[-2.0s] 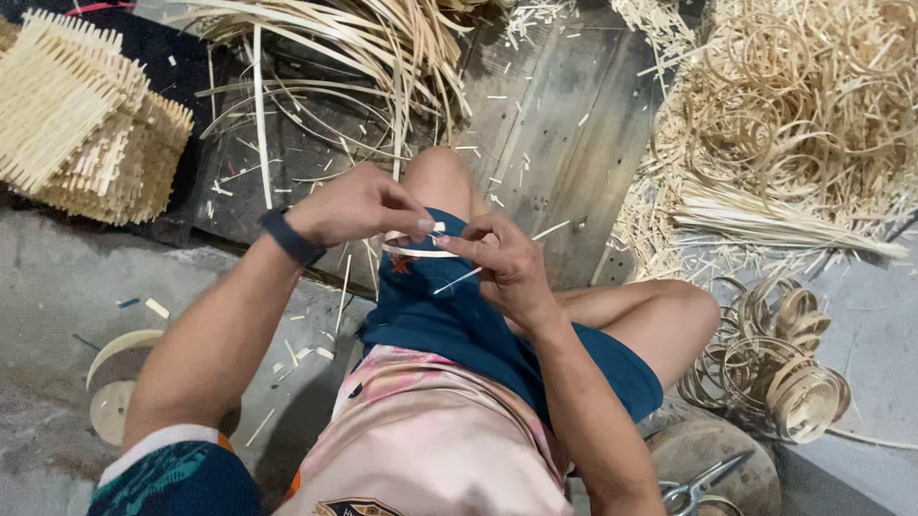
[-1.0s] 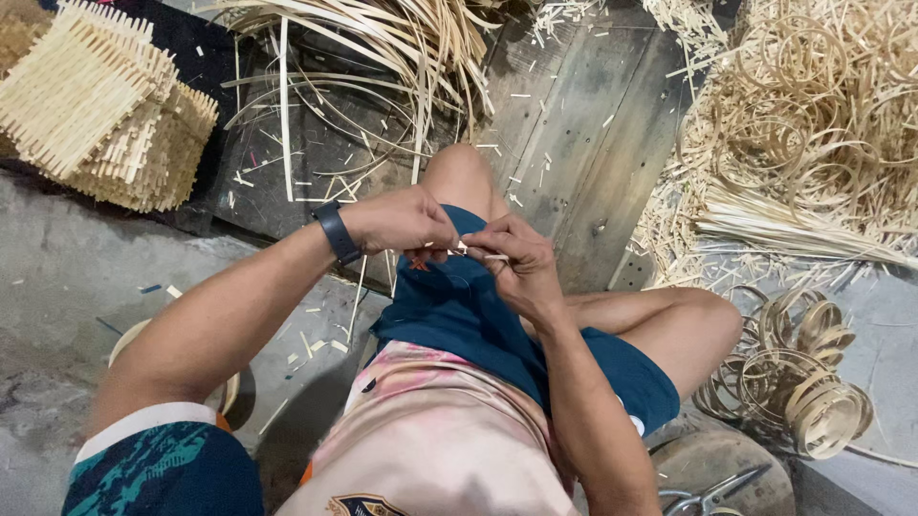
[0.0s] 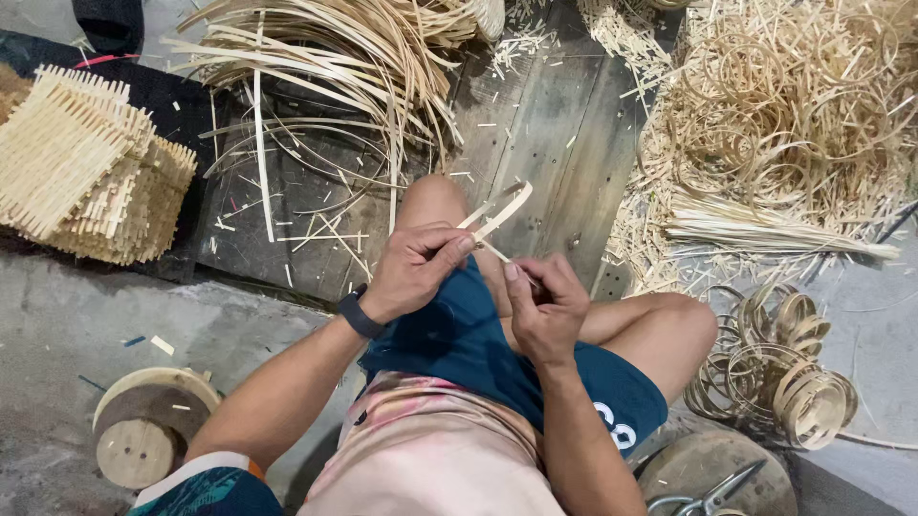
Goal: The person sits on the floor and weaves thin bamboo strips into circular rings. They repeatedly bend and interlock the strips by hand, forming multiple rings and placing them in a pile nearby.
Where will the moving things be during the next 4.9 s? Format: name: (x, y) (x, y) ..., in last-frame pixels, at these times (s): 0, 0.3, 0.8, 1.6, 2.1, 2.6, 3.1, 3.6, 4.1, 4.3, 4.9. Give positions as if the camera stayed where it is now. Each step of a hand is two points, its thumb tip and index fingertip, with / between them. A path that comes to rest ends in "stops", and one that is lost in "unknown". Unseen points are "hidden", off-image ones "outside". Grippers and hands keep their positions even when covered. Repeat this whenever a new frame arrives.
bamboo strip ring: (493, 214) (495, 213) (528, 258) (543, 268) (507, 232) (557, 277) (523, 231) (575, 290) (530, 214) (558, 244) (547, 315)
thin bamboo binding strip: (495, 252) (495, 254) (498, 253) (577, 276) (400, 219) (611, 293) (432, 213) (537, 330) (484, 353) (594, 273) (543, 322)
left hand: (467, 243)/(477, 243) (468, 245)/(476, 246) (493, 276)/(500, 282) (502, 277)/(507, 294) (495, 270)/(501, 264) (517, 300)/(526, 312) (505, 283)/(515, 275) (535, 319)/(539, 328) (517, 276)/(536, 257) (531, 266)/(538, 250) (507, 269)/(512, 269)
right hand: (510, 267)/(512, 263) (512, 267)/(506, 266) (501, 240)/(501, 250) (550, 252)/(542, 254) (519, 281)/(512, 277) (562, 263)/(553, 263) (524, 286)/(524, 275) (545, 263)/(534, 274) (526, 295)/(523, 282) (540, 269)/(535, 261) (527, 270)/(532, 261)

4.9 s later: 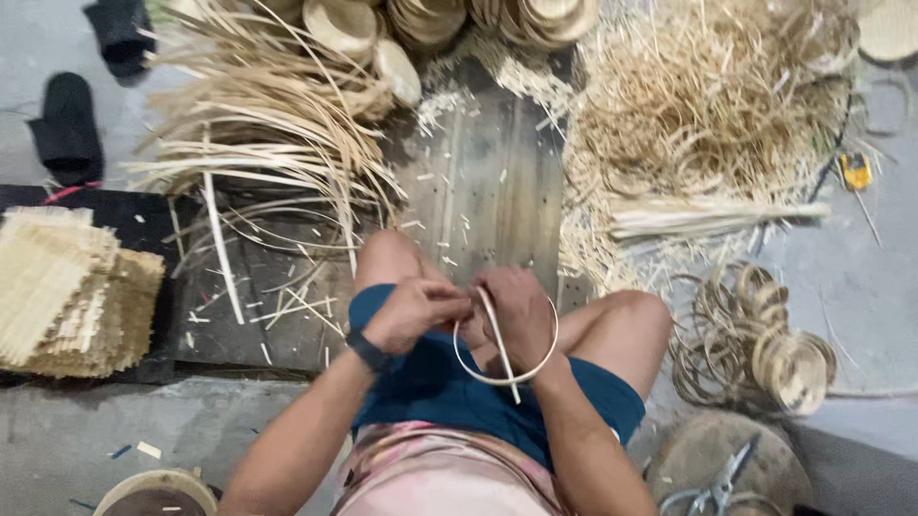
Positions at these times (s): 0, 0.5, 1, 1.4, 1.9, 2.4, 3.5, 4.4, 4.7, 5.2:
bamboo strip ring: (505, 334) (460, 298) (475, 320) (463, 325) (473, 334) (454, 270) (423, 254) (458, 302) (475, 341) (476, 374)
thin bamboo binding strip: (499, 341) (504, 314) (510, 286) (472, 280) (429, 274) (438, 314) (532, 327) (553, 294) (500, 292) (458, 342)
left hand: (462, 299)/(467, 298) (472, 278)/(478, 272) (472, 284)/(481, 287) (463, 270)/(485, 295) (478, 289)/(479, 304) (435, 276)/(435, 262) (438, 309)/(450, 287) (449, 279)/(452, 279) (464, 281)/(467, 301) (471, 260)/(476, 315)
right hand: (476, 295)/(477, 285) (493, 277)/(497, 277) (487, 287)/(495, 275) (493, 293)/(497, 283) (494, 298)/(493, 289) (465, 286)/(454, 292) (457, 355)/(458, 354) (533, 303)/(532, 302) (506, 313)/(511, 292) (481, 330)/(476, 314)

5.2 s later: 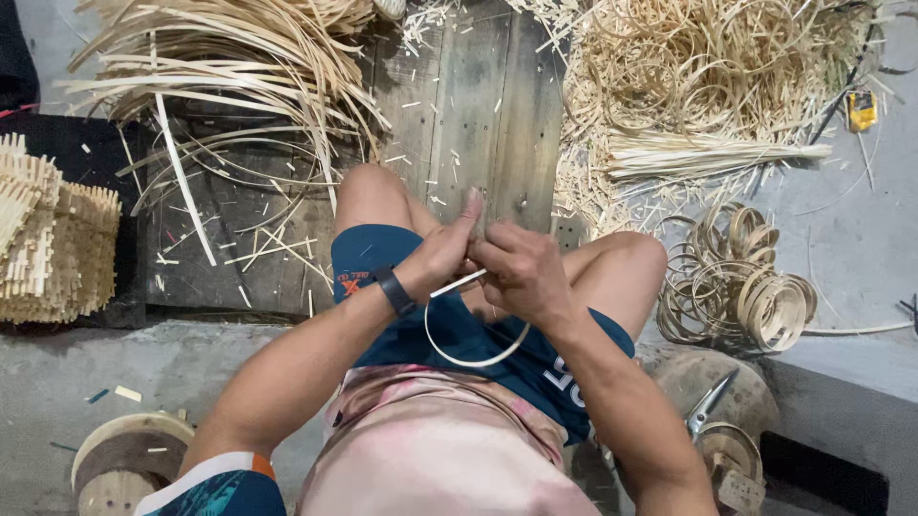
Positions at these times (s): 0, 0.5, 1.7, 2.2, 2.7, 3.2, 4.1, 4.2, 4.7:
bamboo strip ring: (476, 315) (468, 266) hidden hidden hidden hidden hidden hidden hidden
flat pale bamboo strip: (175, 162) (175, 162) (175, 162) (225, 184) (301, 121) (545, 120) (573, 118) (578, 118) (505, 238)
thin bamboo binding strip: (458, 284) hidden hidden hidden hidden (563, 224) hidden hidden hidden
left hand: (469, 196)/(476, 255) (449, 206)/(441, 233) (317, 249)/(305, 256) (271, 225)/(277, 225) (396, 224)/(400, 227) (474, 290)/(479, 283) (477, 248)/(483, 241) (477, 253)/(483, 251) (499, 230)/(509, 222)
right hand: (481, 270)/(476, 253) (514, 214)/(494, 242) (556, 223)/(544, 219) (490, 255)/(483, 252) (475, 267)/(472, 258) (500, 203)/(500, 203) (505, 231)/(504, 230) (497, 232)/(499, 239) (508, 260)/(502, 265)

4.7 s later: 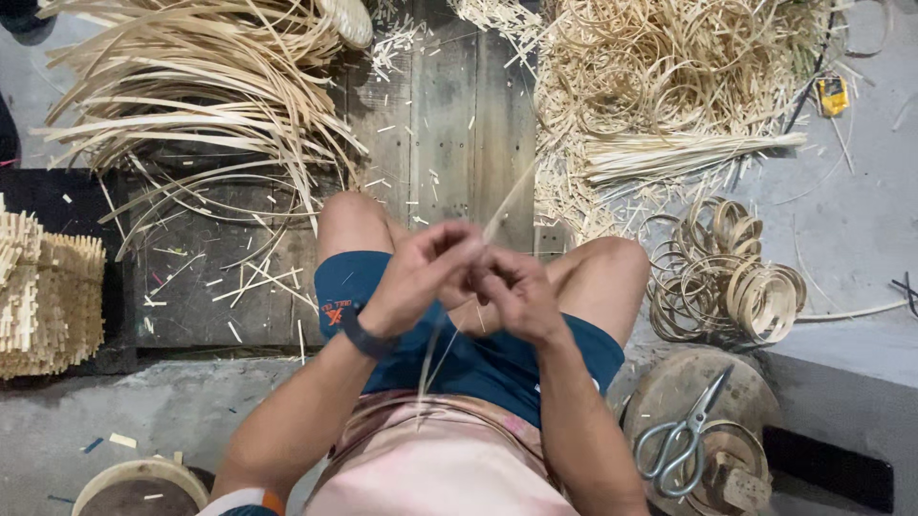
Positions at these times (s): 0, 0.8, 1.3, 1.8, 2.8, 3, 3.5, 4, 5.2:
flat pale bamboo strip: (473, 255) (405, 195) (468, 282) (475, 201) (276, 217) (294, 251) (375, 281) (366, 286) (379, 290)
thin bamboo binding strip: hidden (588, 277) (591, 283) (678, 285) (538, 292) (534, 289) (464, 298) (412, 311) (424, 288)
left hand: (470, 246)/(481, 238) (399, 161)/(402, 157) (471, 294)/(491, 299) (498, 314)/(512, 309) (229, 195)/(211, 165) (89, 239)/(101, 191) (319, 257)/(321, 270) (341, 272)/(350, 273) (381, 280)/(381, 291)
right hand: (484, 275)/(478, 280) (602, 254)/(583, 262) (595, 253)/(583, 258) (725, 258)/(706, 254) (516, 270)/(523, 274) (519, 255)/(522, 252) (420, 240)/(405, 228) (407, 280)/(366, 271) (397, 278)/(389, 270)

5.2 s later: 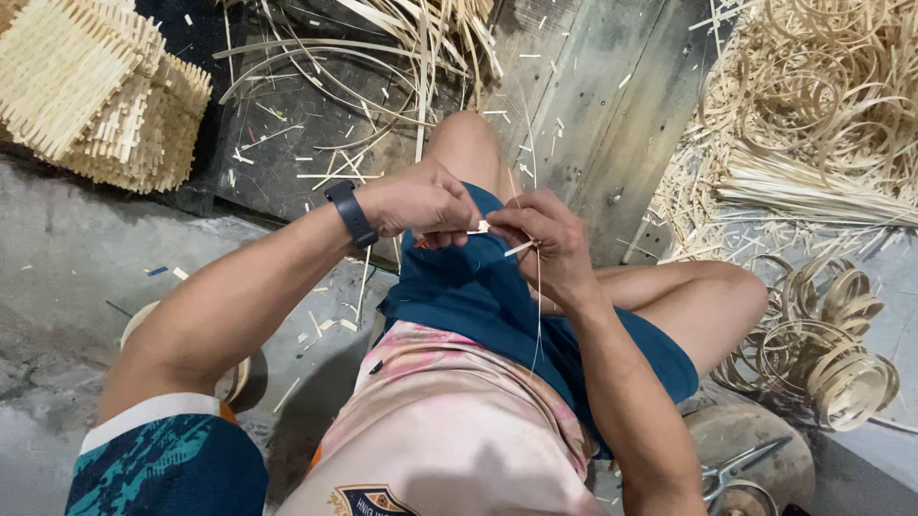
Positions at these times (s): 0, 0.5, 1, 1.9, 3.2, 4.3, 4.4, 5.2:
flat pale bamboo strip: (466, 231) (482, 201) (526, 171) (509, 169) (501, 193) (553, 221) (564, 246) (546, 202)
thin bamboo binding strip: (519, 248) (618, 195) (614, 219) (604, 277) (500, 223) (536, 254) (536, 255) (529, 270)
left hand: (472, 221)/(467, 233) (448, 176)/(460, 191) (474, 162)/(492, 173) (468, 172)/(488, 174) (484, 216)/(489, 224) (522, 235)/(521, 245) (529, 248)/(530, 260) (538, 237)/(541, 237)
right hand: (494, 228)/(492, 217) (651, 187)/(644, 195) (552, 225)/(553, 215) (592, 307)/(592, 309) (514, 233)/(515, 238) (553, 260)/(549, 262) (572, 247)/(562, 245) (543, 271)/(539, 261)

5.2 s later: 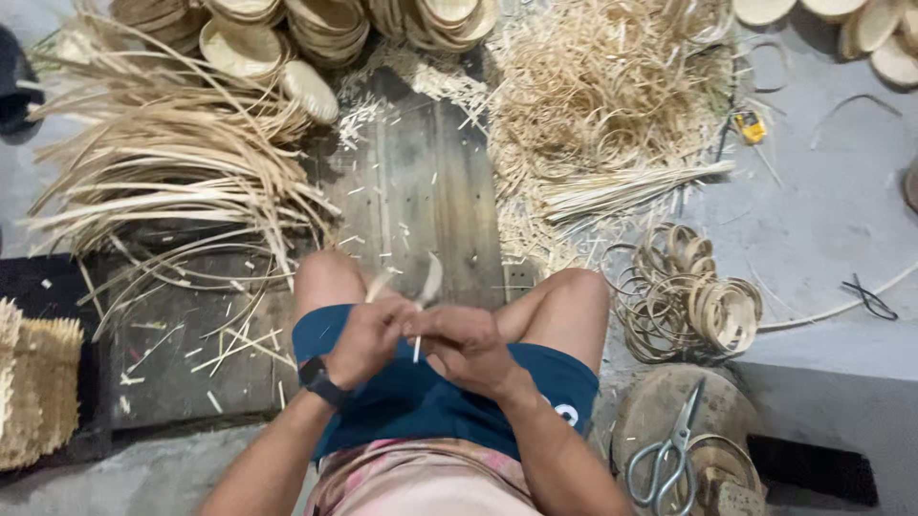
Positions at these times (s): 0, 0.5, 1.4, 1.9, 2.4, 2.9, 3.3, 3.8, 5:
flat pale bamboo strip: (406, 284) (471, 306) (409, 307) (456, 358) (444, 365) (414, 321) (409, 338) (421, 350) (493, 354)
thin bamboo binding strip: (417, 344) (433, 267) (448, 281) (473, 277) (457, 277) hidden hidden hidden (483, 372)
left hand: (414, 313)/(419, 312) (449, 329)/(450, 342) (411, 274)/(409, 272) (416, 312)/(428, 302) (434, 322)/(440, 308) (435, 309)/(436, 307) (436, 310)/(439, 313) (435, 306)/(432, 324) (474, 357)/(478, 344)
right hand: (427, 339)/(417, 333) (445, 270)/(428, 282) (469, 315)/(477, 286) (449, 291)/(447, 288) (450, 288)/(454, 291) (451, 321)/(450, 315) (451, 306)/(457, 304) (451, 321)/(454, 313) (487, 391)/(504, 414)

